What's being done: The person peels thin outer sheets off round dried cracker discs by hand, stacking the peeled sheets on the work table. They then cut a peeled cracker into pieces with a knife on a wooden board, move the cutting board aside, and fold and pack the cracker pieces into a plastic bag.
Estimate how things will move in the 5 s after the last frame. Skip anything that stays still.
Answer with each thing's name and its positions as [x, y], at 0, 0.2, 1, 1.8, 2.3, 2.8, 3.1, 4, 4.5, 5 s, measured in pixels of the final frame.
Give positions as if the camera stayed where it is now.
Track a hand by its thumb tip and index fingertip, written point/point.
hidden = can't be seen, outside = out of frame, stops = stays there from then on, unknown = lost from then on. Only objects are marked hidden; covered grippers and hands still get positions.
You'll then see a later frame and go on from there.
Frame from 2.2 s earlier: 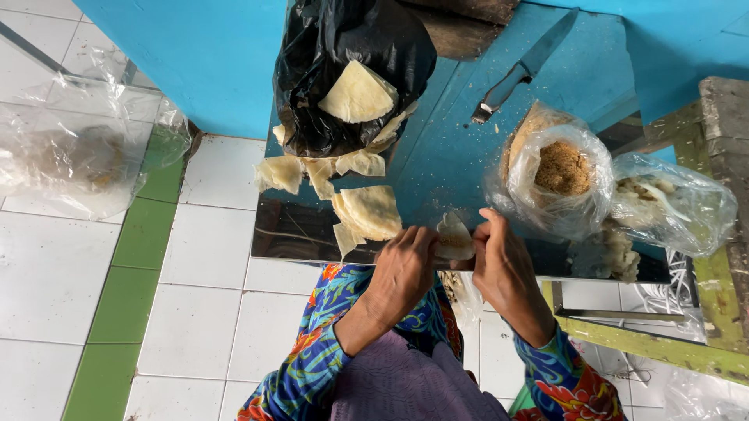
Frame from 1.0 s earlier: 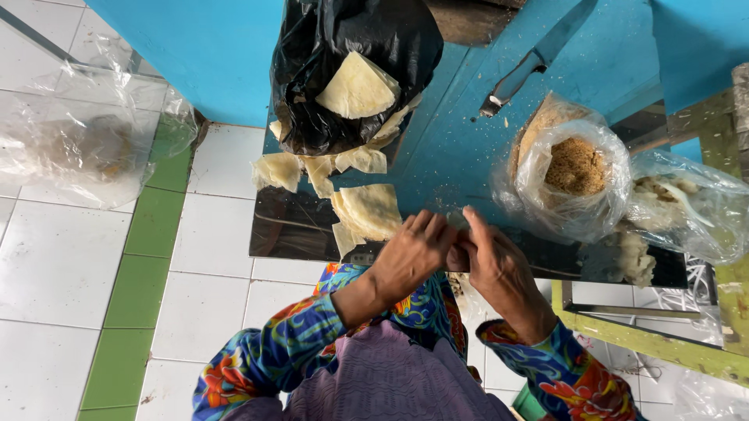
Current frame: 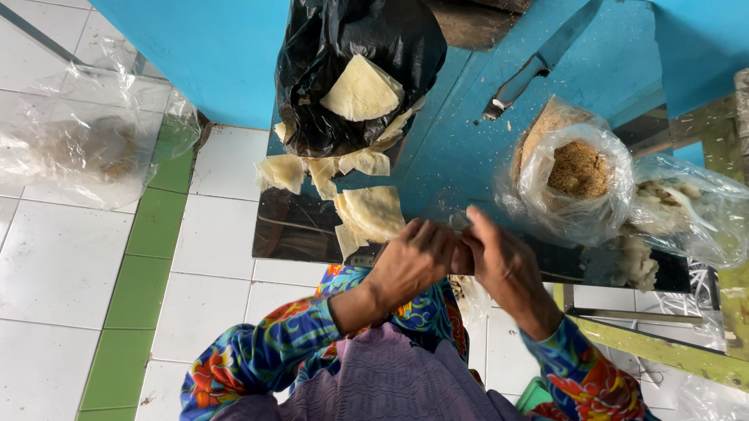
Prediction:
thin pale wrapper sheet: [459, 222] hidden hidden [525, 226] stops
thin pale wrapper sheet: hidden hidden hidden [395, 196] [438, 167] [458, 236] [455, 243] [452, 241] [440, 246] [454, 242]
left hand: [434, 253]/[439, 231] [443, 260]/[454, 225] [363, 226]/[362, 209] [385, 232]/[387, 204] [376, 233]/[382, 205] [434, 273]/[441, 251] [431, 276]/[437, 257] [413, 258]/[421, 240] [429, 251]/[418, 243] [430, 253]/[426, 243]
right hand: [468, 242]/[478, 209] [476, 260]/[476, 226] [507, 237]/[507, 188] [415, 202]/[420, 150] [463, 171]/[475, 125] [492, 233]/[469, 203] [473, 255]/[448, 212] [572, 181]/[578, 149] [458, 245]/[453, 223] [482, 248]/[488, 214]

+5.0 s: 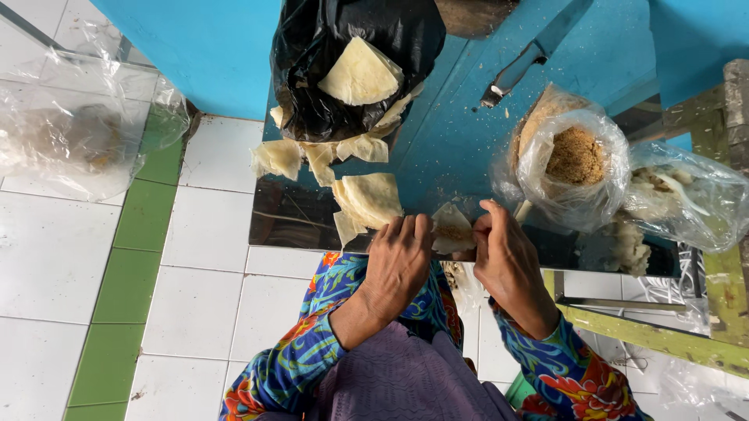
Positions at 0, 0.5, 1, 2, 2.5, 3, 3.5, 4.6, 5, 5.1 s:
thin pale wrapper sheet: [451, 230] [454, 226] [454, 227] [448, 231] [451, 216] [447, 214] [451, 203] [508, 209] stops
thin pale wrapper sheet: hidden hidden hidden hidden hidden hidden hidden [407, 178] [439, 217] [447, 220]
left hand: [427, 242]/[423, 231] [431, 256]/[447, 232] [439, 255]/[443, 237] [445, 227]/[440, 221] [436, 242]/[439, 224] [431, 252]/[435, 235] [436, 217]/[431, 174] [383, 218]/[387, 195] [416, 242]/[418, 221] [424, 254]/[427, 232]
right hand: [478, 236]/[484, 202] [479, 245]/[477, 195] [481, 237]/[486, 193] [456, 230]/[460, 177] [460, 230]/[466, 196] [462, 234]/[462, 205] [472, 230]/[468, 178] [428, 174]/[435, 148] [466, 227]/[458, 214] [497, 234]/[488, 222]

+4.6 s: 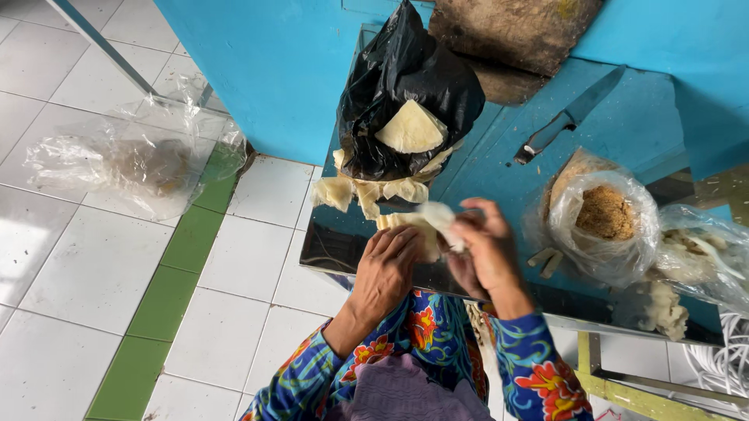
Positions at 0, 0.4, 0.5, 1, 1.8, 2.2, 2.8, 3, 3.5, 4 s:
thin pale wrapper sheet: [441, 222] [470, 260] [478, 263] [477, 272] stops
left hand: [416, 256]/[422, 236] [446, 283]/[450, 262] [453, 296]/[457, 274] [434, 300]/[454, 280] [446, 300]/[460, 280] [445, 302]/[462, 280] [446, 298]/[455, 282] [444, 294]/[449, 276] [449, 284]/[455, 272] [443, 282]/[456, 274]
right hand: [461, 221]/[469, 197] [496, 274]/[489, 260] [527, 284]/[518, 271] [641, 343]/[636, 301] [601, 321]/[562, 296] [476, 285]/[481, 242] [599, 242]/[582, 222] [579, 215]/[579, 194] [564, 227]/[571, 213] [502, 285]/[496, 260]

